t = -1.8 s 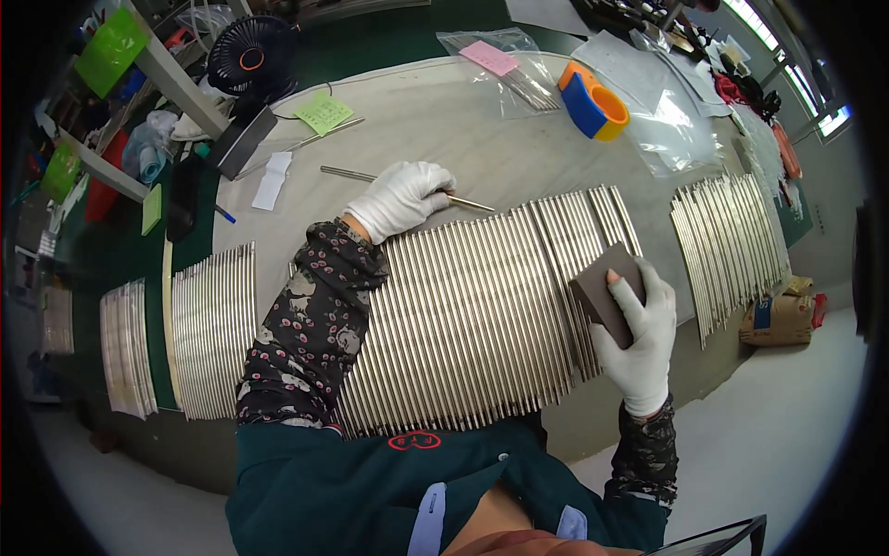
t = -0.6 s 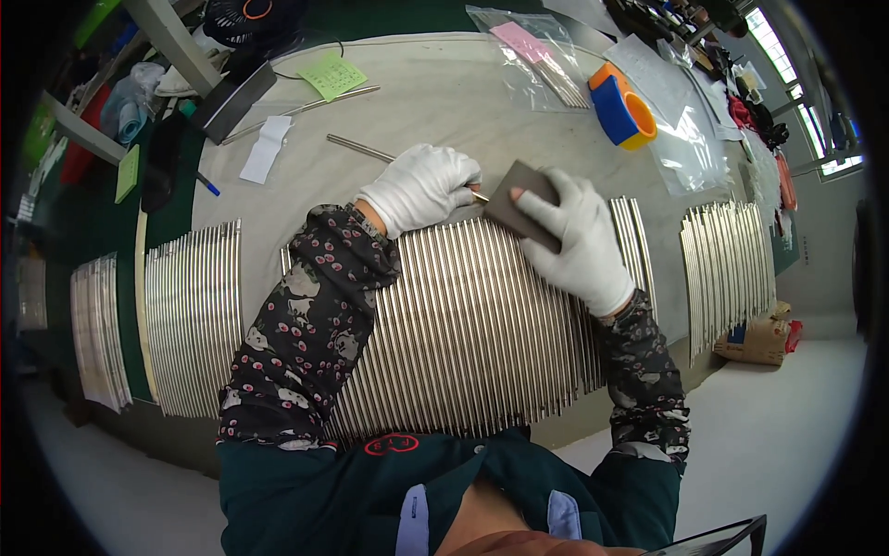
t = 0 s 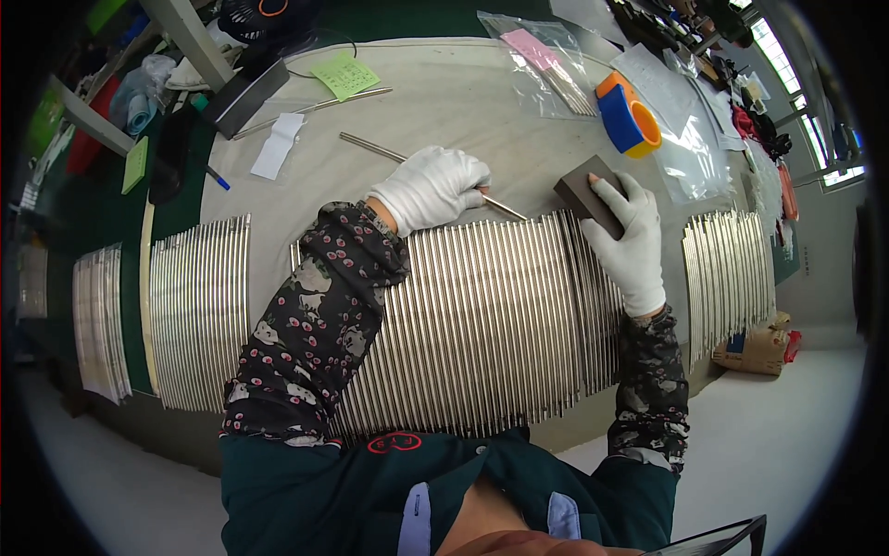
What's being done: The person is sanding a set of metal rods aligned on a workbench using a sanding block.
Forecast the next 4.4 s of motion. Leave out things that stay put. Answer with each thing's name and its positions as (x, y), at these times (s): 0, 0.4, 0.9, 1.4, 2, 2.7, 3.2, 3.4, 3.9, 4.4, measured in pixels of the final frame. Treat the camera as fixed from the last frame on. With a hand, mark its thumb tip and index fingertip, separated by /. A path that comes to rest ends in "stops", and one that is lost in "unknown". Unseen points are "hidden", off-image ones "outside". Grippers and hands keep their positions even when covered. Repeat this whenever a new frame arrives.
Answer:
dark gray sanding block: (592, 197) (664, 284) (666, 342) (671, 378) (659, 398) (660, 395) (660, 393) (664, 385) (658, 356) (654, 332)
single metal rod: (435, 174) (424, 111) (326, 113) (327, 102) stops
row of metal rods: (472, 322) (472, 322) (472, 322) (502, 317) (520, 316) (546, 309) stops
left hand: (486, 201)/(477, 193) (479, 126)/(474, 121) (366, 87)/(373, 84) (545, 260)/(587, 215) (597, 306)/(625, 265) (627, 294)/(650, 261) (612, 295)/(641, 265) (631, 279)/(651, 244) (633, 281)/(645, 243) (633, 281)/(644, 243)
right hand: (592, 227)/(599, 181) (661, 324)/(675, 272) (660, 376)/(680, 330) (656, 405)/(684, 370) (643, 418)/(672, 391) unknown

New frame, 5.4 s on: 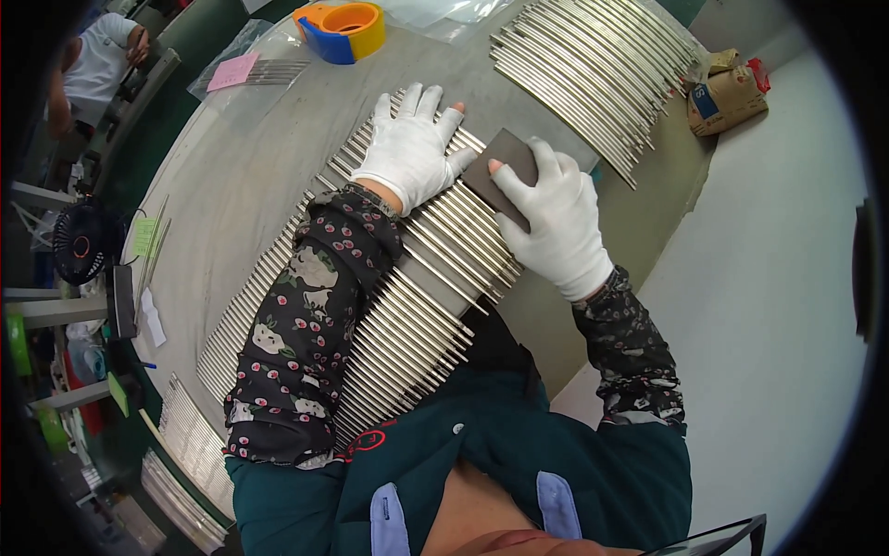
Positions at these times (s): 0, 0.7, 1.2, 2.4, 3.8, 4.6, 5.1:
dark gray sanding block: (500, 177) (487, 163) (514, 184) (571, 245) (545, 183) (583, 239) (553, 267)
left hand: (471, 152)/(455, 105) (435, 133)/(424, 95) (437, 134)/(423, 95) (477, 168)/(476, 123) (477, 172)/(473, 123) (478, 167)/(473, 119) (482, 155)/(477, 109)
right hand: (519, 218)/(506, 172) (505, 206)/(493, 159) (509, 205)/(492, 162) (571, 279)/(571, 234) (556, 219)/(549, 175) (581, 273)/(583, 228) (555, 302)/(554, 258)

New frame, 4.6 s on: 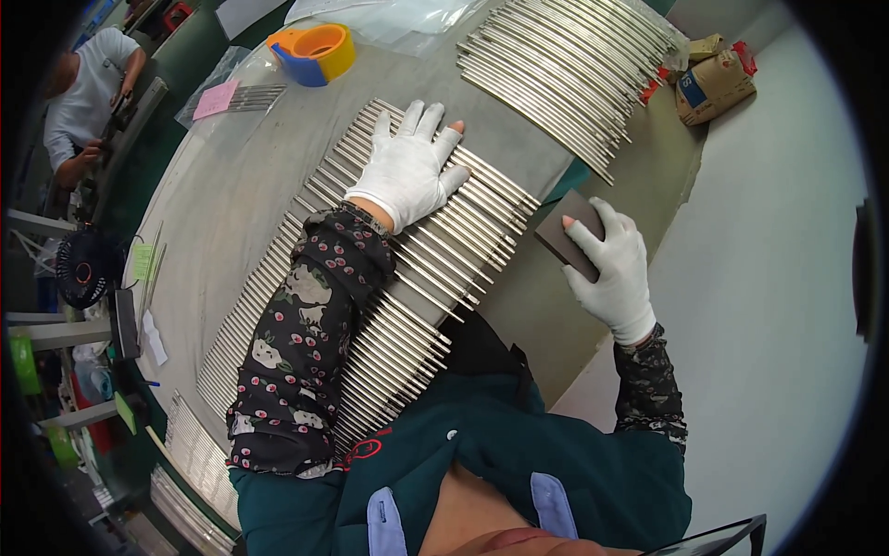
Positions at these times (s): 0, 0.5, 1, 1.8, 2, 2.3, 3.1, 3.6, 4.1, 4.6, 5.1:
dark gray sanding block: (569, 234) (541, 263) (574, 239) (587, 235) (583, 226) (584, 191) (575, 203) (559, 207) (568, 208) (593, 196) (584, 248)
left hand: (461, 171)/(454, 124) (464, 159)/(456, 115) (450, 191)/(461, 165) (485, 206)/(486, 193) (492, 201)/(493, 191) (492, 202)/(491, 191) (490, 204)/(490, 194) (486, 201)/(487, 190) (492, 207)/(489, 195) (490, 209)/(488, 197) (480, 193)/(482, 183)
right hand: (571, 268)/(568, 223) (546, 298)/(540, 255) (570, 274)/(574, 228) (586, 267)/(591, 222) (576, 261)/(582, 212) (563, 232)/(563, 187) (566, 232)/(566, 185) (562, 239)/(561, 192) (560, 245)/(563, 197) (577, 230)/(583, 183) (586, 276)/(589, 231)

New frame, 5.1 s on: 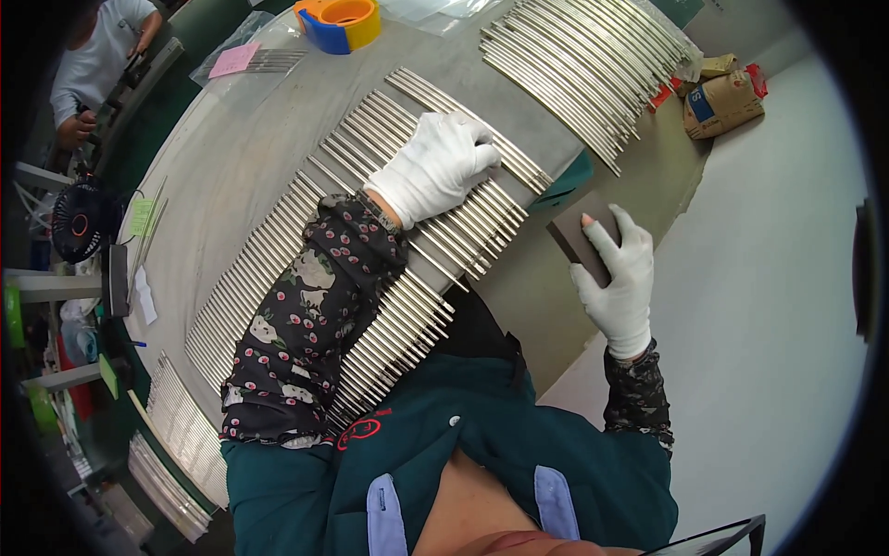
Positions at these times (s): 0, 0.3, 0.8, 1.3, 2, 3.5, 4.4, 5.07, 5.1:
dark gray sanding block: (583, 238) (534, 262) (552, 263) (521, 277) (531, 293) (502, 242) (477, 229) (526, 266) (522, 266)
row of metal rods: (396, 247) (381, 258) (383, 257) (387, 255) (380, 257) stops
left hand: (484, 173)/(487, 163) (385, 178)/(384, 131) (398, 199)/(397, 141) (426, 164)/(425, 94) (372, 208)/(380, 146) (378, 218)/(377, 151) (369, 225)/(365, 160) unknown
right hand: (583, 267)/(590, 221) (538, 297)/(535, 253) (551, 295)/(552, 253) (522, 310)/(521, 266) (533, 329)/(530, 283) (509, 276)/(493, 226) (489, 267)/(475, 218) (534, 302)/(527, 251) (529, 302)/(521, 252)

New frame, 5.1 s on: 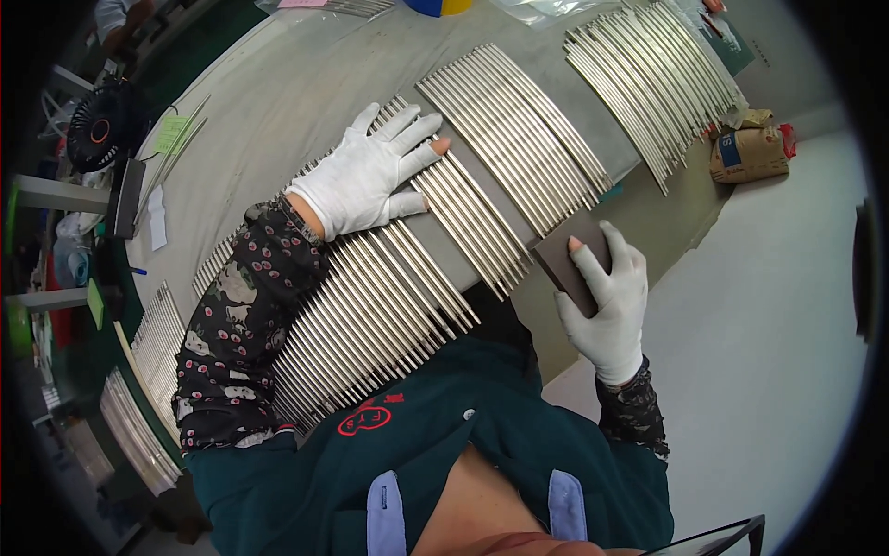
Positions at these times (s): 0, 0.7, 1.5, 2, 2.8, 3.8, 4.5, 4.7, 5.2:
dark gray sanding block: (572, 259) (595, 266) (570, 231) (595, 248) (578, 240) (558, 234) (576, 261) (546, 235) (585, 291)
right hand: (570, 294)/(577, 244) (587, 302)/(600, 252) (560, 254)/(564, 205) (590, 283)/(599, 236) (570, 269)/(577, 219) (552, 260)/(558, 210) (572, 293)/(579, 245) (543, 266)/(548, 217) (584, 321)/(592, 277)

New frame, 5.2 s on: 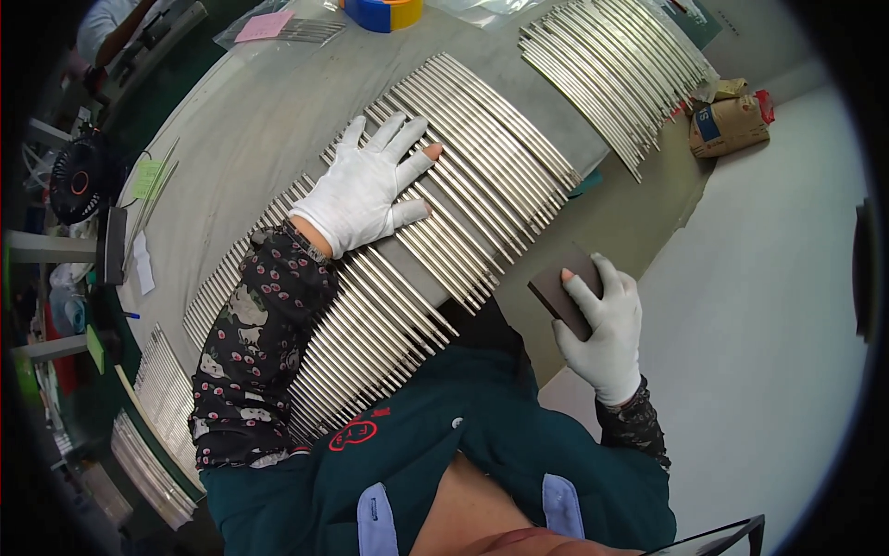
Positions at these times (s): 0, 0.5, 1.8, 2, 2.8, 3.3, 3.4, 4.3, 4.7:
dark gray sanding block: (564, 292) (548, 267) (543, 266) (509, 241) (582, 282) (569, 281) (571, 281) (543, 226) (480, 269)
left hand: (426, 210)/(437, 146) (442, 192)/(448, 132) unknown
right hand: (567, 321)/(570, 278) (547, 302)/(551, 256) (537, 295)/(537, 248) (511, 279)/(508, 228) (575, 316)/(585, 267) (562, 316)/(572, 268) (564, 314)/(574, 267) (520, 273)/(519, 224) (503, 280)/(502, 231)

